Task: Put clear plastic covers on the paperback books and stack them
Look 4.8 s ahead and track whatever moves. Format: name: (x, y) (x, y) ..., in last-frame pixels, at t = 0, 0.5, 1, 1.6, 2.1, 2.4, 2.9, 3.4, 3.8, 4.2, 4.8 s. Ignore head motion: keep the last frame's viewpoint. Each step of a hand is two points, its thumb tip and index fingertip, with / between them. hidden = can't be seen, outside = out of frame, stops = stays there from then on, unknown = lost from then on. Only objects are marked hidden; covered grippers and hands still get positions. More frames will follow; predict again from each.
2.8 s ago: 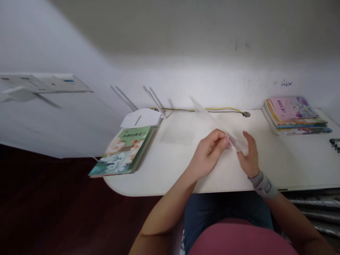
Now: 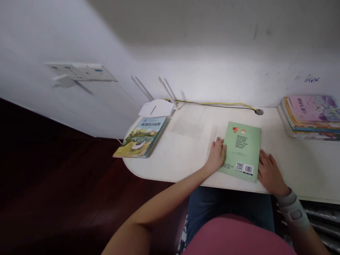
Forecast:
green paperback book: (242, 150) (217, 146) (216, 146) (230, 146) (230, 146) (229, 146) (231, 148) stops
clear plastic book cover: (220, 145) (220, 145) (220, 145) (251, 148) (252, 148) (251, 148) (253, 149) (254, 150) (254, 149) (243, 151) (242, 152)
left hand: (226, 146)/(226, 142) (201, 143)/(203, 137) (203, 145)/(200, 138) (248, 164)/(259, 153) (248, 164)/(255, 156) (251, 165)/(256, 157) (255, 168)/(260, 159) (258, 171)/(263, 162) (237, 163)/(233, 144) (209, 152)/(204, 140) (210, 152)/(205, 143)
right hand: (256, 167)/(251, 155) (253, 166)/(252, 154) (228, 176)/(226, 159) (255, 175)/(260, 164) (257, 176)/(261, 161) (259, 177)/(263, 160) (258, 178)/(263, 160) (258, 178)/(263, 160) (257, 178)/(261, 160) (239, 175)/(242, 160) (239, 176)/(244, 160)

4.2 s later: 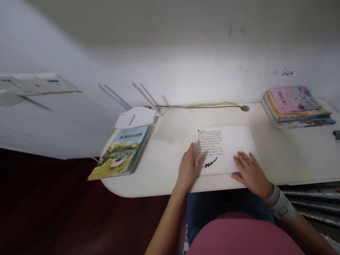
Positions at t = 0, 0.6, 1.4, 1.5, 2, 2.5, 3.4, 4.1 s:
green paperback book: (223, 149) (224, 150) (225, 149) (225, 150) (225, 149) (228, 146) (233, 146) (235, 148)
left hand: (200, 155)/(193, 144) (201, 156)/(195, 147) (214, 154)/(210, 143) (216, 153)/(211, 141) (206, 153)/(200, 142) (207, 154)/(201, 143) (214, 160)/(206, 144) (205, 153)/(195, 144)
right hand: (233, 173)/(234, 158) (233, 175)/(236, 158) (236, 173)/(239, 157) (236, 171)/(239, 157) (227, 173)/(228, 156) (230, 170)/(231, 154) (238, 169)/(237, 154) (241, 169)/(240, 155)

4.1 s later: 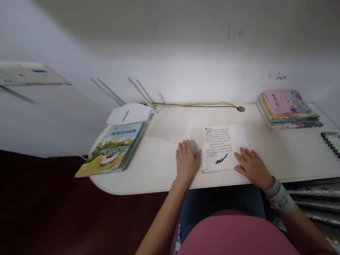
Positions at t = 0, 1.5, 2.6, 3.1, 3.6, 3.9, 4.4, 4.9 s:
green paperback book: (229, 147) (243, 147) (239, 149) (234, 149) stops
clear plastic book cover: (227, 147) (224, 150) (211, 149) (208, 150) stops
left hand: (200, 151)/(191, 142) (234, 161)/(227, 147) (208, 154)/(202, 142) (212, 160)/(203, 144) stops
right hand: (235, 167)/(234, 154) (261, 150)/(260, 142) (217, 152)/(214, 142) (214, 142)/(210, 132) (217, 134)/(219, 129) stops

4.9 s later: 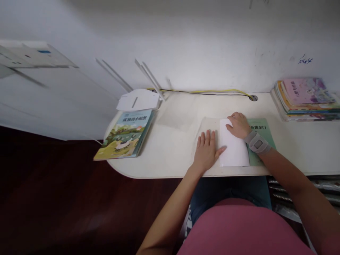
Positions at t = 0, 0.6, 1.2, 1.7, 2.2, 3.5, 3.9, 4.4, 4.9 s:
green paperback book: (246, 142) (246, 142) (247, 142) (246, 142) (245, 142) (242, 141) (242, 141) (241, 142) (238, 142)
left hand: (224, 149)/(213, 133) (208, 144)/(204, 131) (219, 154)/(216, 140) (219, 154)/(219, 141) (219, 155)/(220, 142) (216, 152)/(209, 133) (217, 153)/(212, 137) unknown
right hand: (227, 124)/(228, 121) (227, 127)/(226, 121) (230, 129)/(225, 127) (227, 129)/(220, 123) (223, 129)/(216, 121) (232, 148)/(234, 129) (231, 137)/(233, 122) (228, 132)/(229, 117) (225, 141)/(228, 126)

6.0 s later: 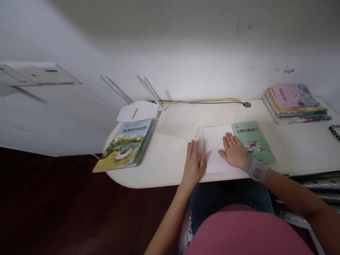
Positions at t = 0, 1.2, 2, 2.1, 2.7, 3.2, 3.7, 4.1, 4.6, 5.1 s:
green paperback book: (235, 147) (253, 140) (248, 140) (248, 140) (241, 138) (240, 138) (240, 137) (239, 136) stops
clear plastic book cover: (228, 147) (253, 139) (249, 137) (248, 137) (241, 138) (240, 137) (240, 137) (239, 136) stops
left hand: (204, 156)/(197, 142) (227, 138)/(219, 124) (232, 120)/(229, 121) (231, 121)/(230, 121) (224, 121)/(224, 114) (244, 135)/(239, 124) (233, 131)/(231, 124) (216, 125)/(216, 125) (224, 124)/(224, 119) (222, 120)/(221, 124)
right hand: (219, 153)/(224, 139) (270, 146)/(264, 146) (269, 130)/(266, 129) (269, 130)/(266, 129) (253, 123)/(250, 116) (245, 124)/(242, 118) (244, 132)/(241, 126) (243, 131)/(241, 126) (246, 127)/(243, 120) (257, 119)/(254, 122)

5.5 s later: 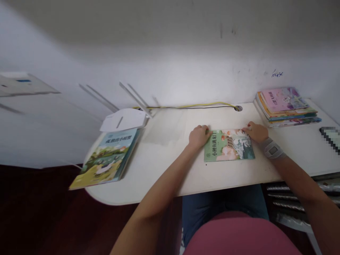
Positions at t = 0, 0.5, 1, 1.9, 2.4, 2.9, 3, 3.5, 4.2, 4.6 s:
green paperback book: (229, 145) (229, 146) (230, 141) (284, 96) stops
clear plastic book cover: (229, 144) (229, 146) (230, 141) (284, 96) stops
clear plastic book cover: (164, 128) (164, 128) (164, 128) (164, 128) (164, 128) (165, 129) (178, 119) (204, 129) (207, 149) (207, 149)
left hand: (211, 132)/(209, 131) (219, 127)/(213, 132) (209, 142)/(206, 140) (269, 98)/(267, 97) (207, 120)/(208, 120) (165, 131)/(167, 132) (173, 128)/(176, 130) (180, 142)/(182, 135) (155, 150)/(152, 142) (125, 162)/(117, 160)
right hand: (244, 128)/(246, 126) (238, 139)/(238, 131) (243, 133)/(240, 128) (243, 133)/(240, 131) (244, 134)/(241, 130) (244, 136)/(241, 130) (237, 141)/(235, 130) (251, 148)/(241, 138) (241, 164)/(237, 150) (240, 164)/(237, 152)

